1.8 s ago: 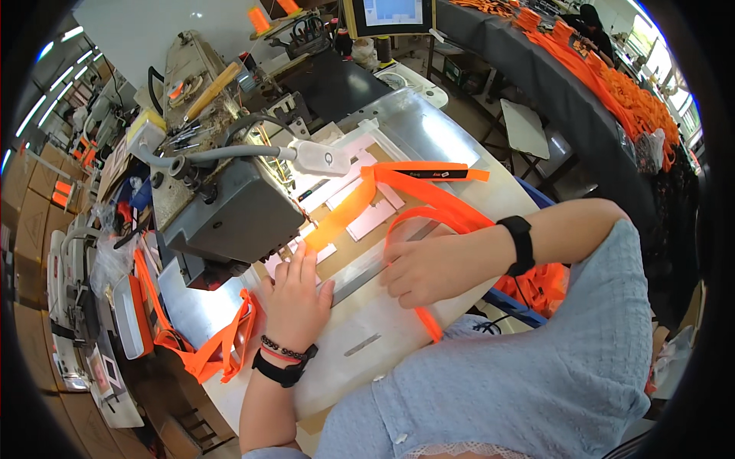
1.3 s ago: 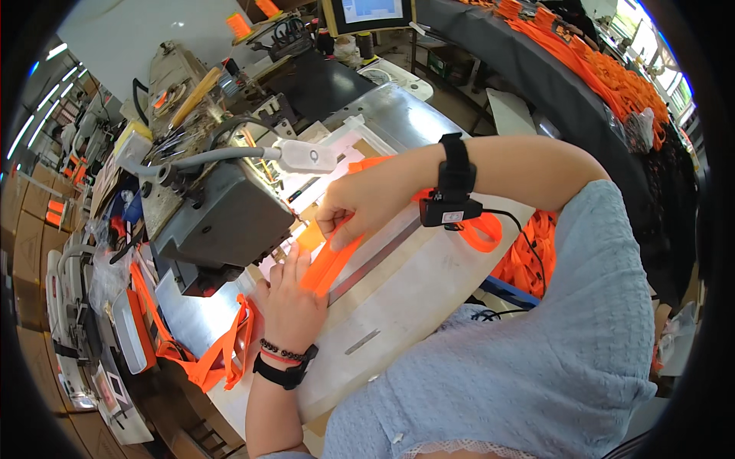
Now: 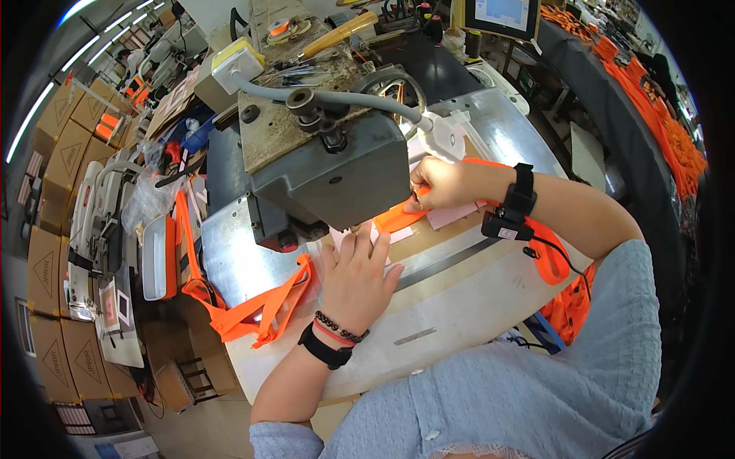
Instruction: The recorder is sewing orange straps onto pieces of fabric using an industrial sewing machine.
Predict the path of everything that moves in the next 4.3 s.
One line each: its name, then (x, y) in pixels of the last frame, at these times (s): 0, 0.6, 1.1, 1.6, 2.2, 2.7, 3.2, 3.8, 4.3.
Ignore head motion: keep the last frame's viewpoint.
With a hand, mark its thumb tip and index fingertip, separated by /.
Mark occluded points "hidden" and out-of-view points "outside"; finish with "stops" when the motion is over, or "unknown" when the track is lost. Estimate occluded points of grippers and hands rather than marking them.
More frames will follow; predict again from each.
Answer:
orange webbing strap with black label: (459, 178) (457, 179) (466, 175) (466, 179) (464, 176) (444, 198) (466, 172) stops
left hand: (396, 268)/(383, 235) (400, 277)/(382, 236) (407, 278)/(384, 234) (407, 278)/(381, 231) (409, 279)/(385, 231) (408, 278)/(385, 232) (409, 278)/(385, 233) (406, 278)/(386, 234) (399, 277)/(378, 236)
right hand: (408, 213)/(433, 199) (404, 212)/(420, 204) (408, 190)/(421, 184) (413, 209)/(423, 202) (413, 202)/(425, 197) (424, 210)/(428, 204) (406, 210)/(422, 205) (399, 216)/(416, 206) (400, 218)/(416, 202)

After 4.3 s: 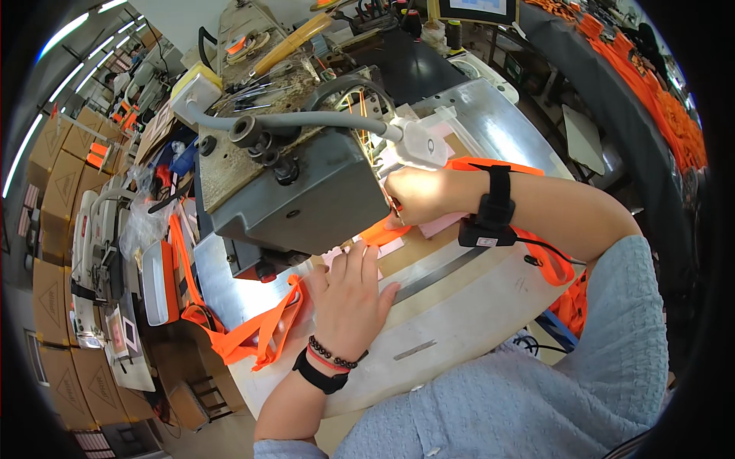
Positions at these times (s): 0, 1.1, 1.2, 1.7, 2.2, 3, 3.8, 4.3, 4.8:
orange webbing strap with black label: (454, 170) (463, 174) (460, 169) (470, 164) (459, 185) (450, 171) (453, 174) (456, 172) (464, 157)
left hand: (395, 289)/(369, 249) (382, 284)/(367, 238) (376, 282)/(362, 237) (378, 278)/(363, 233) (387, 289)/(366, 244) (394, 285)/(370, 241) (401, 282)/(375, 239) (403, 282)/(378, 255) (401, 283)/(375, 246)
right hand: (391, 227)/(407, 208) (377, 231)/(374, 205) (372, 227)/(369, 207) (390, 211)/(391, 197) (533, 263)/(527, 219) (548, 170)/(544, 158) (462, 223)/(449, 218) (404, 241)/(391, 223) (389, 230)/(404, 217)

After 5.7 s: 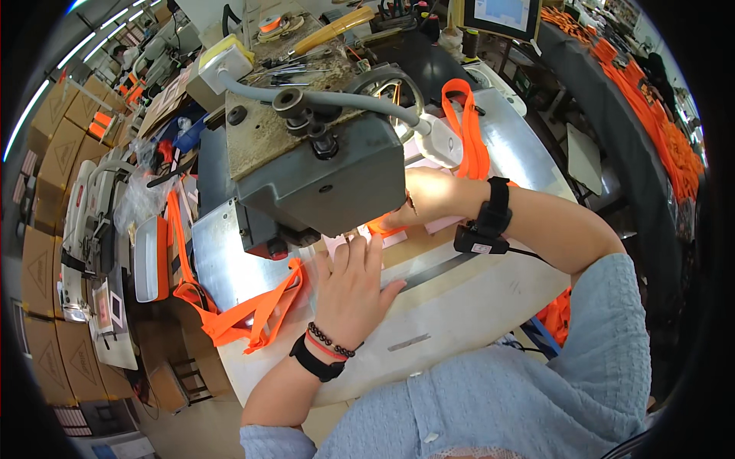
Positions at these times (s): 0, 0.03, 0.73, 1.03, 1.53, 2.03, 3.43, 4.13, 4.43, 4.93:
orange webbing strap with black label: (471, 164) (471, 164) (473, 167) (476, 166) (475, 182) (473, 180) (454, 173) (450, 168) stops
left hand: (400, 286)/(376, 239) (401, 288)/(377, 239) (405, 288)/(375, 232) (401, 287)/(375, 233) (409, 281)/(389, 226) (416, 274)/(390, 224) (418, 282)/(395, 233) (392, 286)/(370, 241) (399, 278)/(371, 230) (392, 279)/(371, 232)
right hand: (387, 229)/(401, 215) (386, 229)/(401, 215) (384, 230)/(401, 216) (402, 212)/(410, 189) (530, 236)/(537, 209) (538, 174)/(534, 160) (386, 227)/(398, 209) (388, 226)/(389, 204) (389, 225)/(395, 204) (393, 227)/(381, 202)

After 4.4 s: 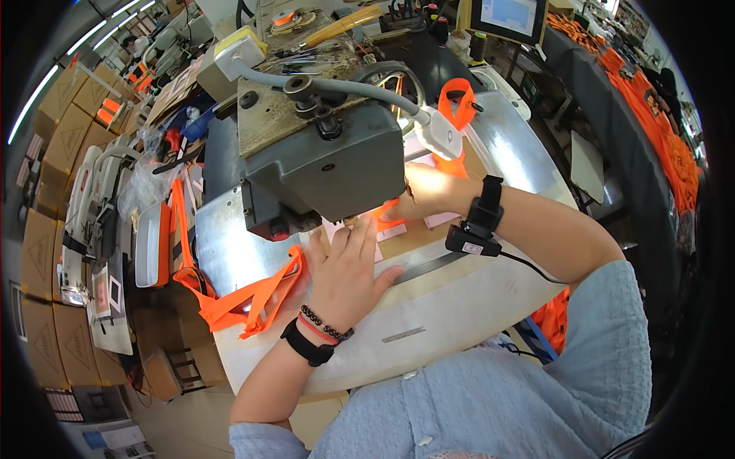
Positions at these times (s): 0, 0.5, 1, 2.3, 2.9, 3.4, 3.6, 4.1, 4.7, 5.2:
orange webbing strap with black label: (451, 165) (447, 169) (449, 174) (449, 177) (449, 174) (439, 165) (439, 165) (425, 157) (411, 266) (250, 328)
orange webbing strap: (248, 298) (248, 298) (248, 298) (248, 298) (248, 298) (248, 298) (248, 298) (248, 298) (248, 298) (243, 283)
left hand: (397, 271)/(371, 222) (390, 271)/(371, 224) (382, 272)/(366, 226) (385, 269)/(375, 223) (383, 268)/(374, 222) (376, 261)/(364, 221) (376, 259)/(364, 220) (371, 265)/(362, 221) (370, 248)/(396, 247) (209, 290)/(223, 281)
right hand: (389, 219)/(396, 199) (393, 221)/(383, 196) (405, 229)/(389, 219) (406, 228)/(392, 219) (403, 226)/(390, 218) (398, 213)/(383, 208) (399, 213)/(387, 208) (419, 189)/(397, 182) (376, 291)/(382, 273) (503, 304)/(472, 267)

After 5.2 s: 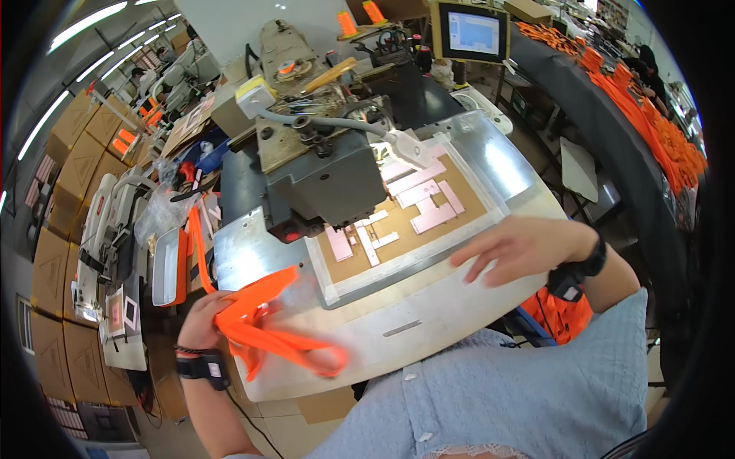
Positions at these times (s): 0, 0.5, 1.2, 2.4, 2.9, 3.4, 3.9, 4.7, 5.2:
orange webbing strap with black label: (264, 336) (208, 299) (221, 288) stops
orange webbing strap with black clip: hidden hidden (558, 302) (435, 240) (425, 277) (442, 242) (449, 254) (438, 241) (425, 233)
left hand: (227, 301)/(240, 294) (193, 279)/(188, 272) (280, 346)/(277, 317) (235, 374)/(237, 352) (276, 305)/(274, 287) (423, 295)/(417, 273) (448, 219)/(461, 206) (419, 238)/(416, 238) (388, 247)/(386, 252)
right hand: (484, 288)/(456, 262) (664, 295)/(652, 285) (551, 311)/(556, 300) (551, 124)/(530, 110) (496, 220)/(490, 214) (475, 180)/(476, 191) (480, 215)/(473, 211) (459, 211)/(455, 187) (409, 230)/(418, 227)

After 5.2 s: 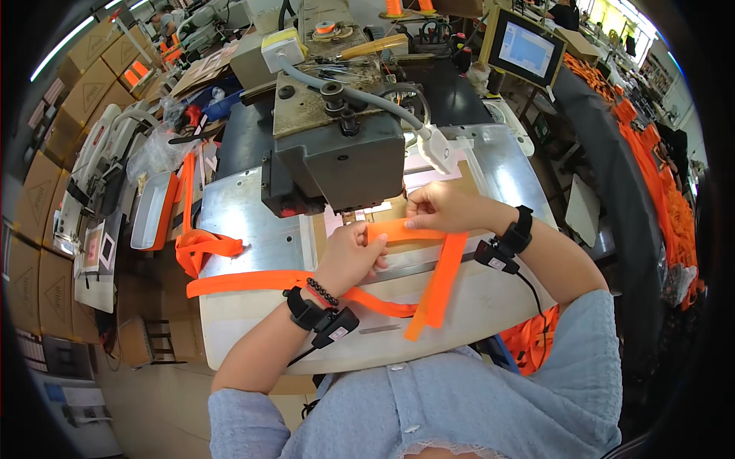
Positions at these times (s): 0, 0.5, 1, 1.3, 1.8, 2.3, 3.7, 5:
orange webbing strap with black clip: (425, 235) (434, 234) (443, 244) (446, 240) (445, 240) (448, 242) (446, 266) (463, 186)
left hand: (384, 240)/(381, 244) (405, 282)/(403, 241) (394, 267)/(377, 226) (399, 273)/(382, 229) (396, 273)/(378, 229) (392, 265)/(379, 226) (348, 245)/(371, 227) (355, 246)/(372, 230)
right hand: (409, 228)/(419, 227) (400, 221)/(411, 214) (392, 215)/(397, 207) (395, 218)/(404, 212) (397, 217)/(407, 209) (399, 219)/(409, 209) (412, 237)/(401, 229) (383, 293)/(381, 284)

